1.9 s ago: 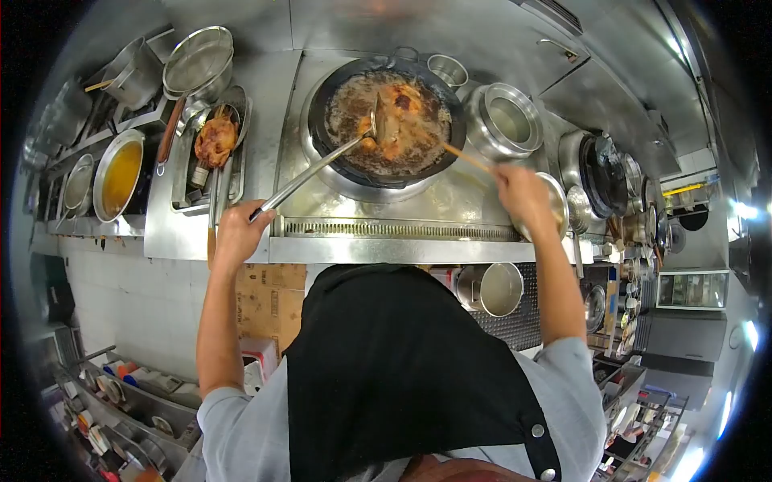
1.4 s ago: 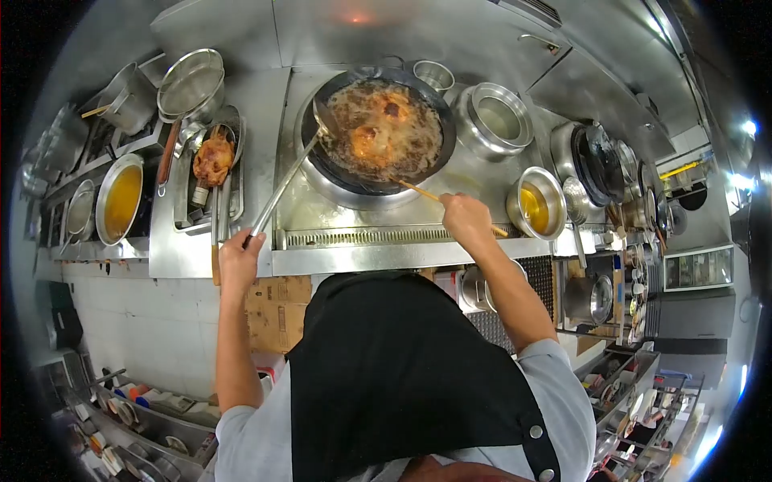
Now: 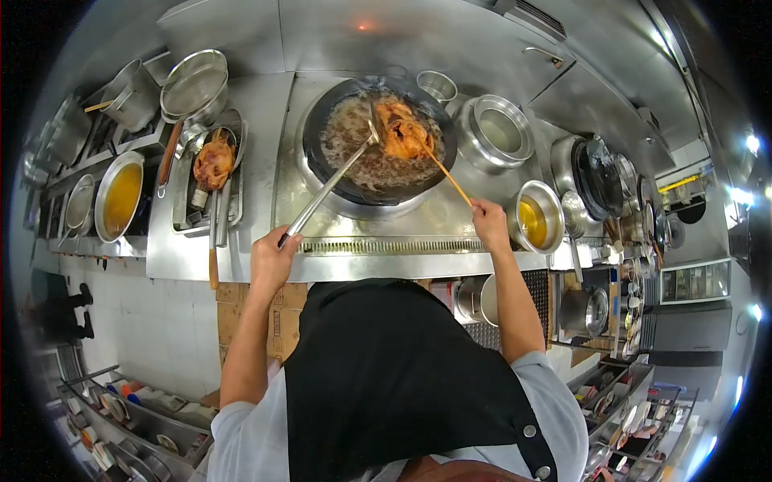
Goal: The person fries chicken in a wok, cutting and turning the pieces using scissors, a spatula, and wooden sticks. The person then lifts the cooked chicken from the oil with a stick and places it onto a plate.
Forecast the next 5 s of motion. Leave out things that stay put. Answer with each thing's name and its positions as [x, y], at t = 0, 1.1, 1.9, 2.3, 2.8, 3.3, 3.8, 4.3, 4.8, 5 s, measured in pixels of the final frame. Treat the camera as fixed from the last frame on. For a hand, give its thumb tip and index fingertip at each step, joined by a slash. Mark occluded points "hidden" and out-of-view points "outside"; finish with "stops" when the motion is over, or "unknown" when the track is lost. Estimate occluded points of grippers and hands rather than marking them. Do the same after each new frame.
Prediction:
long metal spatula: [335, 178] [364, 198] [388, 239] [366, 211] [304, 167] [307, 167] [303, 199] [302, 190] [314, 179] [317, 181]
wooden stick with metal tip: [452, 181] [482, 176] [485, 153] [496, 140] [463, 154] [471, 151] [432, 105] [421, 96] [444, 123] [452, 131]
golden fried chicken: [405, 135] [423, 142] [411, 149] [410, 148] [379, 148] [374, 144] [363, 140] [362, 138] [376, 142] [381, 146]
left hand: [299, 234]/[291, 229] [332, 251]/[323, 247] [371, 311]/[357, 308] [343, 292]/[332, 289] [280, 226]/[270, 223] [277, 229]/[270, 225] [263, 268]/[256, 261] [266, 246]/[261, 241] [273, 234]/[268, 229] [277, 232]/[271, 225]
right hand: [475, 205]/[472, 198] [509, 193]/[503, 189] [494, 153]/[485, 150] [504, 142]/[497, 140] [470, 155]/[463, 153] [480, 154]/[471, 149] [431, 105]/[434, 106] [411, 96]/[415, 97] [446, 121]/[447, 120] [454, 128]/[454, 127]

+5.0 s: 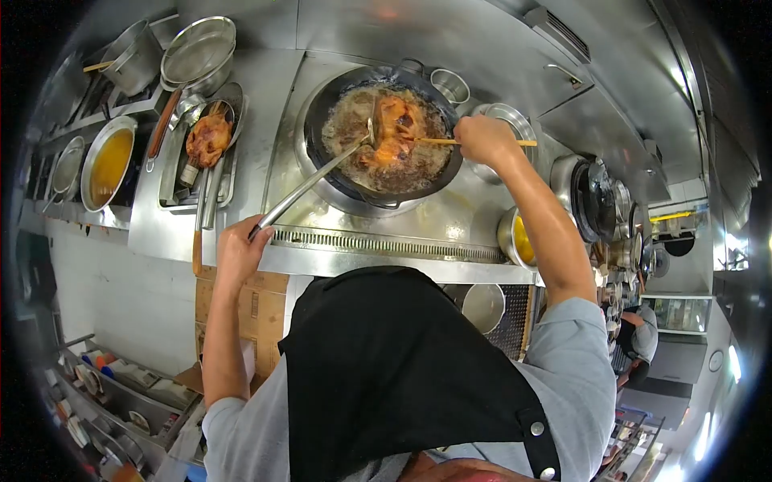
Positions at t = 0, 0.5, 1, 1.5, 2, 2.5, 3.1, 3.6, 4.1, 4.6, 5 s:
long metal spatula: [318, 176] [311, 154] [324, 189] [324, 179] [330, 180] [335, 175] [327, 179] [316, 181] [319, 169] [310, 161] [314, 161]
wooden stick with metal tip: [468, 142] [479, 143] [480, 163] [476, 154] [474, 158] [467, 147] [485, 112] [472, 119] [480, 144] [482, 158] [483, 162]
left hand: [270, 227]/[265, 218] [254, 220]/[253, 226] [270, 259]/[270, 271] [265, 250]/[271, 266] [281, 234]/[284, 254] [288, 225]/[294, 245] [284, 231]/[290, 252] [270, 232]/[278, 248] [265, 210]/[267, 231] [247, 193]/[244, 215] [265, 181]/[257, 204]
right hand: [470, 140]/[469, 139] [483, 144]/[478, 142] [482, 164]/[479, 160] [480, 162]/[477, 154] [476, 162]/[472, 156] [470, 152]/[470, 147] [487, 112]/[485, 109] [475, 122]/[473, 117] [483, 145]/[483, 143] [485, 157]/[487, 158] [486, 161]/[486, 161]

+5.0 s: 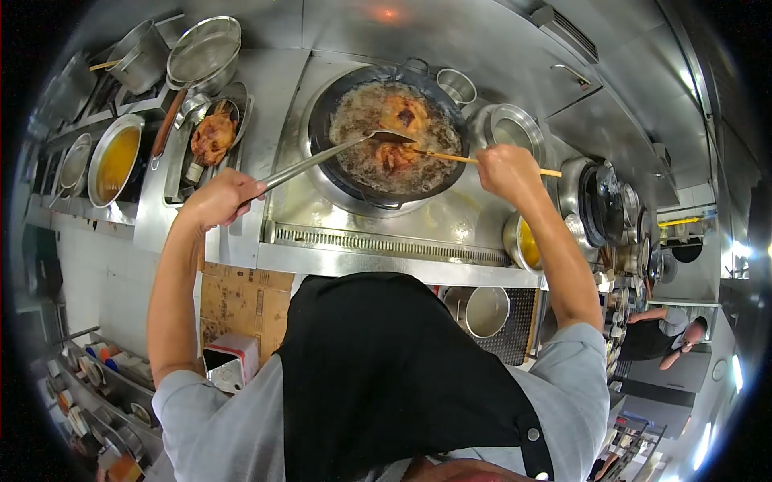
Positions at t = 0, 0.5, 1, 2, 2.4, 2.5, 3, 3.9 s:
long metal spatula: [312, 161] [311, 161] [313, 193] [324, 194] [323, 193] [323, 193] [309, 183] [325, 171]
wooden stick with metal tip: [485, 163] [487, 168] [491, 169] [440, 164] [431, 171] [433, 173] [436, 177] [448, 180]
left hand: [263, 181]/[255, 204] [250, 194]/[242, 215] [257, 252]/[250, 261] [282, 252]/[270, 258] [274, 253]/[268, 251] [272, 254]/[267, 253] [263, 241]/[262, 254] [268, 220]/[276, 239]
right hand: [488, 162]/[488, 162] [490, 167]/[492, 169] [497, 165]/[500, 168] [466, 175]/[467, 174] [458, 189]/[460, 191] [459, 191]/[461, 193] [459, 202]/[460, 203] [471, 197]/[472, 198]

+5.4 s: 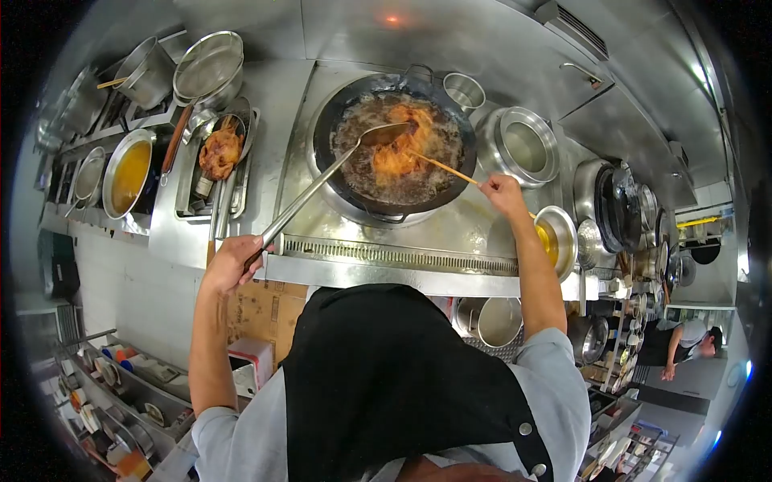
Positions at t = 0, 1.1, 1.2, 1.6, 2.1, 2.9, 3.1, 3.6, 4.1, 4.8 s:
long metal spatula: [320, 182] [310, 186] [311, 189] [316, 196] [309, 213] [352, 220] [363, 206] [328, 217] [299, 192] [340, 175]
wooden stick with metal tip: [455, 172] [496, 197] [496, 202] [465, 190] [499, 219] [508, 227] [498, 216] [457, 204] [492, 197] [498, 141]
golden fried chicken: [396, 157] [392, 153] [392, 153] [387, 151] [395, 153] [395, 153] [395, 153] [386, 157] [379, 147] [379, 147]
left hand: [260, 233]/[270, 251] [284, 239]/[275, 255] [288, 242]/[279, 259] [296, 257]/[288, 272] [313, 283]/[315, 288] [355, 283]/[348, 297] [355, 258]/[347, 270] [321, 285]/[315, 292] [299, 264]/[292, 279] [336, 253]/[332, 271]
right hand: [480, 182]/[490, 188] [505, 196]/[511, 199] [498, 196]/[505, 200] [465, 190]/[472, 192] [495, 260]/[495, 258] [527, 247]/[521, 238] [510, 221]/[502, 215] [467, 212]/[460, 206] [508, 210]/[504, 200] [515, 142]/[513, 142]

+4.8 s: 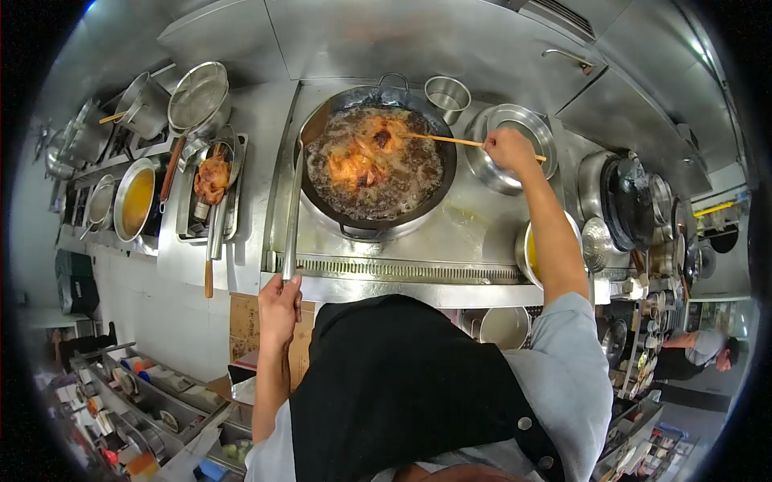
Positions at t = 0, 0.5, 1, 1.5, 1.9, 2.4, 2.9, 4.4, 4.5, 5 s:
long metal spatula: [296, 199] [300, 205] [295, 213] [303, 220] [305, 222] [299, 219] [279, 210] [271, 266] stops
wooden stick with metal tip: [473, 143] [452, 143] [477, 146] [479, 128] [456, 133] [431, 161] [430, 162] [437, 208] stops
fried chicken with dark patch: [385, 135] [385, 135] [385, 135] [388, 131] [381, 130] [387, 126] [393, 106] [410, 131] stops
left hand: [296, 272]/[294, 290] [312, 285]/[317, 293] [308, 290]/[314, 303] [316, 294]/[320, 302] [318, 292]/[322, 303] [315, 289]/[318, 296] [290, 290]/[293, 296] [277, 323]/[269, 321] [278, 323]/[270, 320] [256, 324]/[268, 331]
right hand: [490, 143]/[490, 142] [462, 145]/[464, 144] [490, 146]/[492, 147] [493, 125]/[496, 126] [464, 131]/[467, 131] [454, 181]/[458, 184] [448, 197]/[449, 202] [443, 254]/[443, 255] stops

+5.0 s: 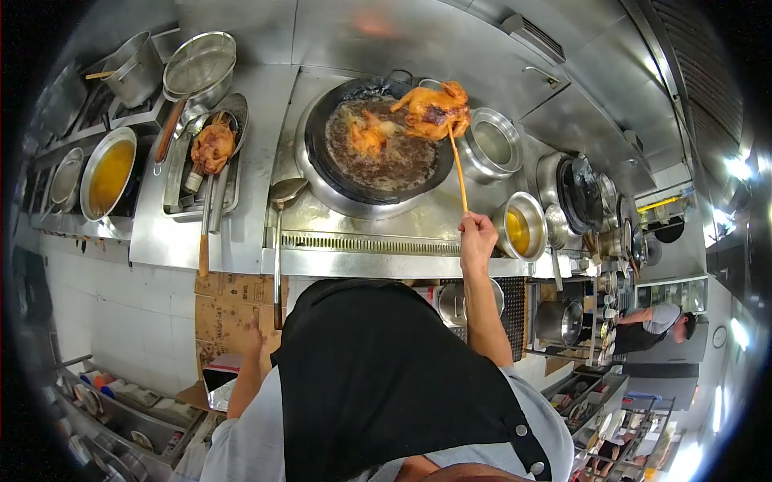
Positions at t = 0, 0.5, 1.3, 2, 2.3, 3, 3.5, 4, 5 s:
wooden stick with metal tip: [461, 176] [463, 174] [462, 188] [484, 228] [474, 217] [440, 194] [466, 176] [521, 220] [516, 461]
fried chicken with dark patch: [435, 112] [441, 111] [460, 128] [493, 187] [480, 174] [430, 146] [444, 143] [479, 162] hidden
left hand: [251, 310]/[263, 318] [259, 329]/[255, 332] [284, 339]/[280, 337] [357, 339]/[352, 337] [352, 336]/[347, 333] [323, 351]/[317, 345] [305, 356]/[299, 352] [330, 336]/[327, 333] [525, 367]/[523, 363]
right hand: [466, 212]/[464, 213] [469, 213]/[466, 215] [467, 217]/[463, 217] [478, 251]/[476, 247] [470, 244]/[468, 241] [452, 221]/[449, 222] [482, 190]/[481, 192] [527, 233]/[525, 234] [508, 471]/[503, 472]

